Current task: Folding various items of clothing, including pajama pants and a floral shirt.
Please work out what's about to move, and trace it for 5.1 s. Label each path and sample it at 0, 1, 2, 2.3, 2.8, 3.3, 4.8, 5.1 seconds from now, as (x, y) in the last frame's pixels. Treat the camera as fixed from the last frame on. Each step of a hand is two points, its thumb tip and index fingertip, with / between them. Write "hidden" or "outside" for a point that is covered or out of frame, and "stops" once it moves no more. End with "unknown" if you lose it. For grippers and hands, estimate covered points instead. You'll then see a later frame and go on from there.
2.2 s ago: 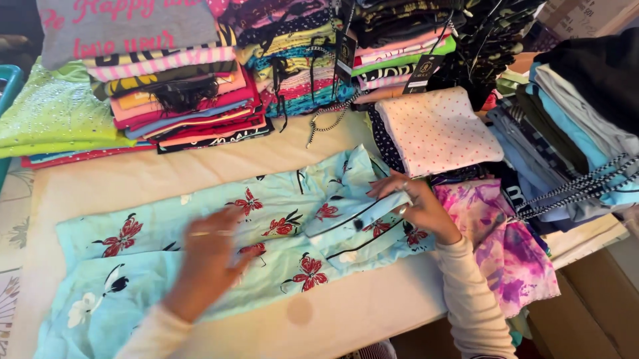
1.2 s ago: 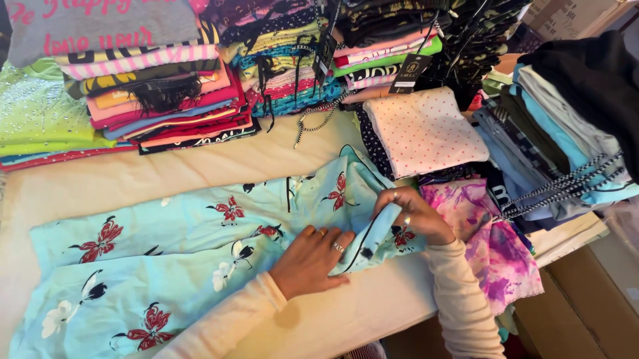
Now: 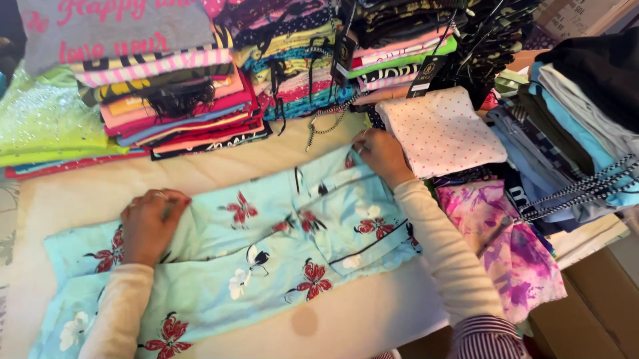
left hand: (190, 207)/(184, 203) (152, 206)/(148, 205) (72, 233)/(51, 243) (69, 235)/(67, 238) (90, 257)/(73, 272) (64, 286)/(69, 286) (117, 356)/outside outside/(70, 335)
right hand: (357, 150)/(354, 147) (359, 141)/(352, 137) (320, 224)/(313, 188) stops

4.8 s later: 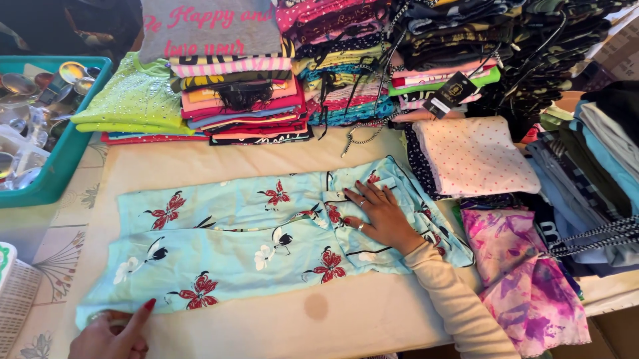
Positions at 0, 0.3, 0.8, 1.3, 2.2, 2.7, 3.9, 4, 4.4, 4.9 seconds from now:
light blue floral pajama shirt: (275, 234) (276, 234) (276, 234) (281, 233) (282, 231) (292, 230) (332, 229) (332, 228) (330, 231) (323, 235)
left hand: (151, 310)/(135, 328) (117, 302)/(121, 280) (72, 296)/(84, 275) (119, 237)/(118, 258) (136, 226)/(122, 244) (144, 250)/(136, 242) (259, 214)/(241, 197) (259, 211)/(237, 197) (261, 191)/(256, 190) (232, 179)/(236, 173)
right hand: (349, 222)/(348, 190) (349, 222)/(347, 191) (348, 223)/(345, 191) (348, 223)/(345, 191) (348, 224)/(346, 192) (349, 223)/(346, 192) (350, 227)/(345, 196) (348, 227)/(344, 195) (347, 227)/(343, 196) (313, 226)/(311, 210)

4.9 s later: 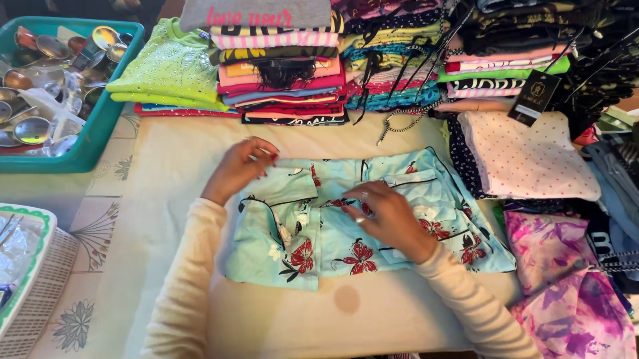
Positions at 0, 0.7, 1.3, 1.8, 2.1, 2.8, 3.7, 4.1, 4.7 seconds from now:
light blue floral pajama shirt: (354, 221) (371, 218) (379, 217) (381, 211) (378, 215) (375, 215) (378, 213) (401, 211) (411, 207)
left hand: (267, 157)/(271, 151) (297, 277)/(296, 256) (307, 268)/(308, 249) (336, 296)/(329, 241) (280, 230)/(268, 208) (263, 224)/(238, 193) (263, 212)/(268, 186) (415, 212)/(420, 172) (417, 242)/(417, 179)
right hand: (348, 212)/(347, 196) (280, 186)/(285, 170) (290, 173)/(288, 151) (289, 184)/(286, 151) (280, 231)/(270, 191) (280, 254)/(269, 204) (292, 229)/(294, 200) (422, 163)/(393, 166) (437, 198)/(439, 188)

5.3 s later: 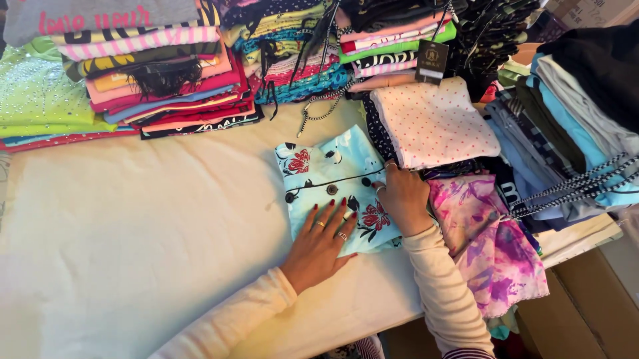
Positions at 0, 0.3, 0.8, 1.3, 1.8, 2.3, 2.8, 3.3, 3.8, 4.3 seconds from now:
light blue floral pajama shirt: (337, 192) (340, 190) (312, 214) (303, 212) (306, 213) (305, 213) (307, 212) (313, 216) (331, 210) (328, 214)
left hand: (353, 255)/(352, 214) (316, 248)/(335, 222) (274, 251)/(275, 205) (337, 277)/(349, 228) (346, 276)/(361, 243) (346, 269)/(359, 243) (361, 303)/(362, 247) (347, 281)/(356, 254) (272, 246)/(297, 228) (223, 240)/(247, 226)
right hand: (375, 186)/(390, 170) (376, 186)/(391, 174) (343, 207)/(358, 176) (341, 170)/(354, 154) (347, 176)/(354, 175) (350, 171)/(362, 153) (342, 168)/(350, 143) (357, 166)/(355, 161) (437, 147)/(410, 141) (425, 186)/(422, 178)

